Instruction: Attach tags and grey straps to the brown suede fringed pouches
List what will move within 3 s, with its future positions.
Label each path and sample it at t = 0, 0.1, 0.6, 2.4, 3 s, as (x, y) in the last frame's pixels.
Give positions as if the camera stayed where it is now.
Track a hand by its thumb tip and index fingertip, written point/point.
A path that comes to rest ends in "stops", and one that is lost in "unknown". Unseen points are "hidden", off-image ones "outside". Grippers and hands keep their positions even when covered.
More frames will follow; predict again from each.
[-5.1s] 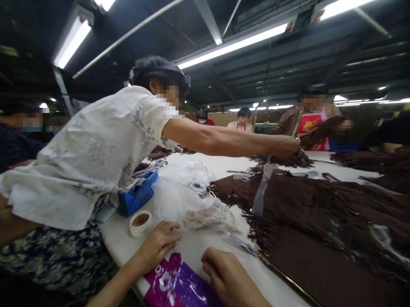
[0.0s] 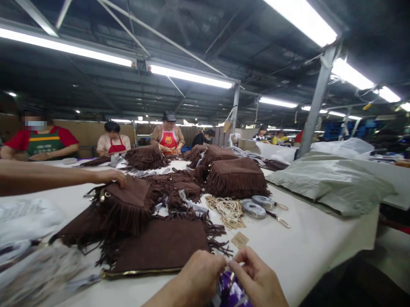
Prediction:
brown suede fringed pouch: (160, 246) (160, 246) (160, 246) (171, 241) (167, 243)
left hand: (218, 272)/(223, 282) (216, 273)/(219, 282) outside/(227, 298) (150, 255)/(152, 261) (158, 227)/(157, 235)
right hand: (229, 258)/(236, 270) (226, 263)/(233, 276) (253, 306)/outside unknown

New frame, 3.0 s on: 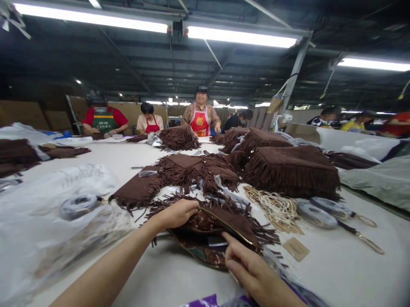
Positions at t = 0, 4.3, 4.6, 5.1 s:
brown suede fringed pouch: (211, 232) (199, 221) (192, 219) (197, 221)
coiled grey wrapped strap: (285, 286) (246, 283) (248, 280) (251, 278)
left hand: (197, 209)/(195, 216) (235, 249)/(240, 247) (242, 243)/(247, 249) (250, 254)/(254, 255)
right hand: (229, 262)/(232, 274) (250, 245)/(244, 249) (252, 233)/(250, 234) (276, 227)/(265, 223)

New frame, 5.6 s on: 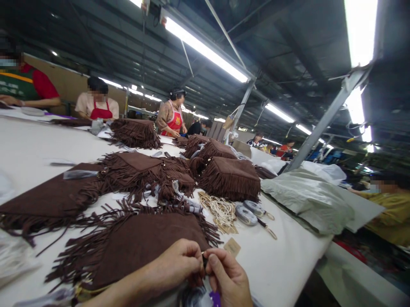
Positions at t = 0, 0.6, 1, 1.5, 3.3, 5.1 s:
brown suede fringed pouch: (146, 246) (148, 246) (150, 246) (148, 246) (172, 251) hidden
left hand: (202, 269)/(202, 270) (202, 259)/(201, 246) (201, 261)/(202, 271) (197, 266)/(199, 276) (171, 249)/(170, 262) unknown
right hand: (210, 254)/(205, 254) (216, 257)/(208, 258) (211, 262)/(203, 266) (207, 266)/(199, 272) unknown

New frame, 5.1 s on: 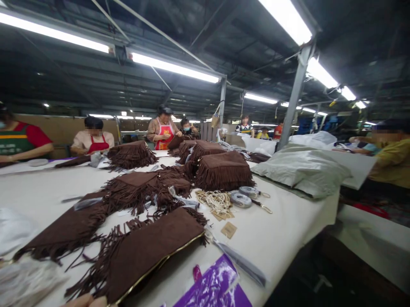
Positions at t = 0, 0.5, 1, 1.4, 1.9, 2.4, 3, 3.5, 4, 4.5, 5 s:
brown suede fringed pouch: hidden (144, 257) (153, 251) (157, 253) (157, 253) (157, 253) (157, 253) (157, 253) (150, 248) (146, 251) (147, 245)
kraft paper tag with string: (229, 229) (229, 229) (229, 229) (237, 238) (238, 258) (247, 270) (246, 273) (242, 280) (245, 275) (247, 270) hidden

